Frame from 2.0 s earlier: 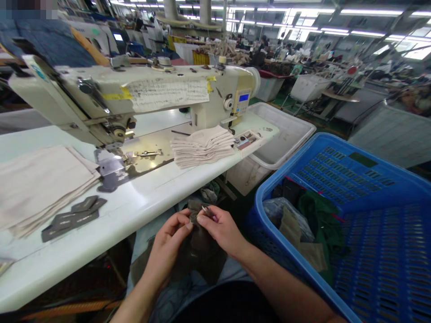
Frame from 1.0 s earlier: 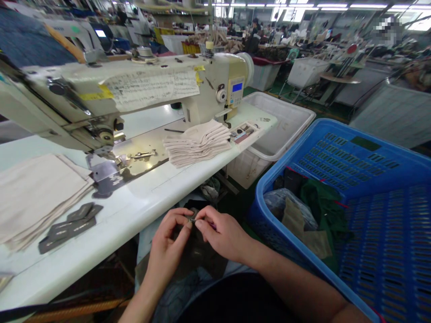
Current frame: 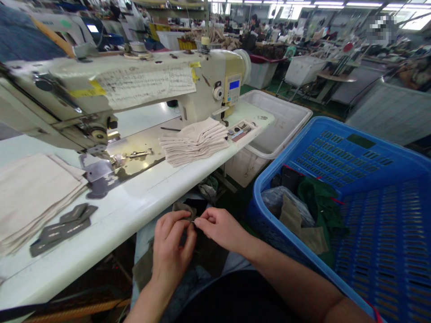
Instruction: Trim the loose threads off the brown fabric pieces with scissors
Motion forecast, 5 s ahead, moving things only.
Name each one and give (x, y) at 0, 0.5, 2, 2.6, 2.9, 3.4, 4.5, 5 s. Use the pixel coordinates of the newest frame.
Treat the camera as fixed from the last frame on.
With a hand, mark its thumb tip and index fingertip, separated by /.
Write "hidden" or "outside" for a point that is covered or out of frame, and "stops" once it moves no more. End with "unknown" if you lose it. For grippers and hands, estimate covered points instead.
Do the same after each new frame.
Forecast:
purple-handled thread snips: (204, 221) (206, 221) (201, 217) (195, 220) (195, 219) (199, 219) hidden hidden
brown fabric piece: (195, 231) (197, 232) (193, 236) (195, 235) (196, 234) (197, 234) (199, 228) (193, 217)
left hand: (192, 225)/(195, 228) (189, 225)/(189, 233) (187, 222)/(188, 229) (188, 224)/(190, 229) (189, 224)/(191, 229) (191, 226)/(194, 229) (192, 223)/(194, 239) (193, 222)/(194, 231)
right hand: (195, 222)/(199, 229) (190, 225)/(189, 211) (194, 223)/(198, 212) (198, 218)/(200, 226) (198, 216)/(200, 225) (196, 217)/(202, 224) (198, 218)/(200, 220) (203, 218)/(204, 218)

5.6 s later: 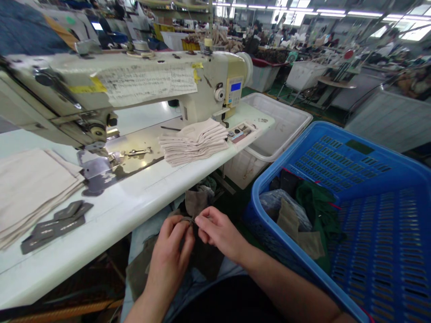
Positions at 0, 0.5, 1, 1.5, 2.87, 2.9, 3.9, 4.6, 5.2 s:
purple-handled thread snips: hidden (200, 225) (205, 213) (193, 224) (202, 223) (203, 225) (207, 211) (194, 222) (200, 221)
brown fabric piece: (196, 208) (192, 219) (189, 232) (189, 222) (186, 220) (186, 220) (192, 232) (192, 227) (191, 225)
left hand: (191, 230)/(194, 229) (188, 233)/(189, 240) (182, 229)/(187, 238) (183, 229)/(187, 235) (186, 232)/(190, 238) (186, 232)/(191, 238) (186, 224)/(190, 239) (190, 225)/(190, 234) (192, 226)/(193, 236)
right hand: (193, 218)/(199, 224) (193, 229)/(188, 227) (193, 220)/(195, 221) (190, 224)/(195, 229) (191, 231)/(187, 227) (191, 230)/(188, 227) (191, 219)/(197, 222) stops

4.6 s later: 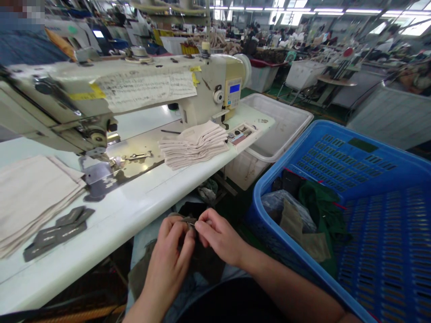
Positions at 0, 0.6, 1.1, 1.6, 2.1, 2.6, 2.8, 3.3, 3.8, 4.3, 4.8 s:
purple-handled thread snips: (195, 225) (202, 224) (209, 221) (209, 216) (203, 212) (195, 227) (196, 228) (205, 212) (210, 195) (218, 198) (198, 210)
brown fabric piece: (193, 231) (193, 229) (194, 229) (190, 219) (185, 216) (182, 215) (181, 216) (190, 209) (196, 191) (193, 191) (192, 190)
left hand: (191, 229)/(192, 238) (193, 230)/(195, 240) (193, 232)/(195, 238) (191, 230)/(190, 244) (190, 229)/(188, 241) (189, 230)/(186, 245) (190, 231)/(186, 246) (196, 227)/(194, 238) (197, 211)/(194, 219) stops
right hand: (195, 223)/(199, 228) (193, 226)/(201, 228) (194, 224)/(197, 222) (197, 219)/(200, 225) (198, 219)/(201, 216) (196, 226)/(198, 232) (194, 229)/(198, 230) (193, 221)/(199, 216) (199, 197)/(205, 208) (210, 196)/(213, 202) (199, 208)/(197, 213)

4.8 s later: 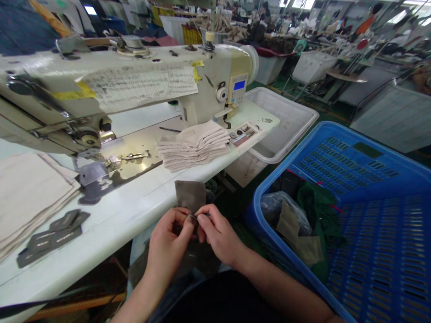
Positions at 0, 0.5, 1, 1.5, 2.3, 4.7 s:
purple-handled thread snips: (197, 217) (196, 217) (207, 212) (215, 217) (189, 225) hidden
brown fabric piece: (191, 196) (192, 195) (185, 199) (192, 204) (185, 202) (307, 227)
small brown fabric strip: hidden hidden hidden hidden (181, 224) (213, 224)
left hand: (192, 217)/(190, 228) (192, 220)/(193, 227) (191, 224)/(192, 230) (191, 227)/(189, 238) (180, 225)/(179, 235) (219, 232)/(212, 214)
right hand: (197, 216)/(195, 220) (197, 214)/(198, 222) (198, 212)/(204, 214) (194, 218)/(200, 224) (192, 230)/(188, 222) (304, 221)/(306, 220)

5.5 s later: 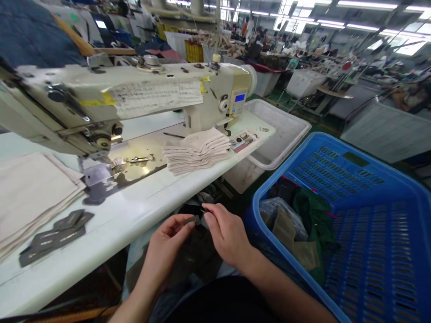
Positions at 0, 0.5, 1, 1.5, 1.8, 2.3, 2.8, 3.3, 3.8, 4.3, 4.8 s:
purple-handled thread snips: (205, 211) (208, 215) (210, 214) (210, 223) (215, 215) (234, 196) (216, 214) (215, 215) (211, 218) (224, 208) (217, 218)
small brown fabric strip: (196, 220) (199, 216) (201, 215) (201, 219) (203, 218) (205, 218) (204, 214) (202, 212) (205, 215) stops
left hand: (197, 222)/(192, 219) (205, 218)/(199, 217) (206, 216)/(201, 217) (207, 221)/(203, 219) (209, 218)/(203, 218) (212, 215)/(210, 210) (210, 217)/(206, 207) (207, 215)/(202, 211) (209, 215)/(204, 213) (208, 210)/(203, 209) (205, 214)/(205, 219)
right hand: (204, 216)/(200, 209) (206, 218)/(204, 211) (207, 217)/(203, 211) (207, 220)/(204, 218) (211, 216)/(209, 216) (225, 196)/(225, 205) (208, 212)/(207, 213) (210, 212)/(210, 215) (211, 212)/(208, 214) (212, 210)/(216, 215) (211, 215)/(216, 222)

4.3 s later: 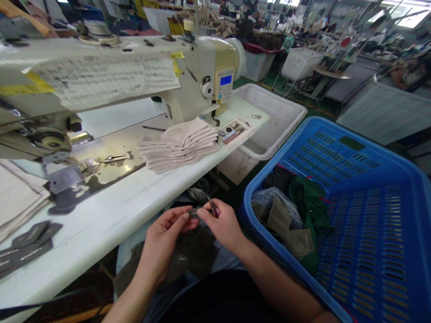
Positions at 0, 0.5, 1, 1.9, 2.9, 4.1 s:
purple-handled thread snips: (213, 206) (205, 218) (216, 206) (213, 207) (216, 210) (189, 248)
small brown fabric strip: (194, 214) (194, 215) (199, 211) (195, 215) (183, 227) (16, 242)
left hand: (193, 212)/(190, 209) (192, 215)/(193, 220) (198, 208)/(197, 215) (194, 220)/(191, 218) (189, 227)/(186, 229) (53, 252)/(74, 236)
right hand: (200, 209)/(204, 215) (198, 216)/(204, 222) (204, 207)/(207, 215) (203, 214)/(200, 215) (205, 215)/(207, 221) (184, 262)/(185, 254)

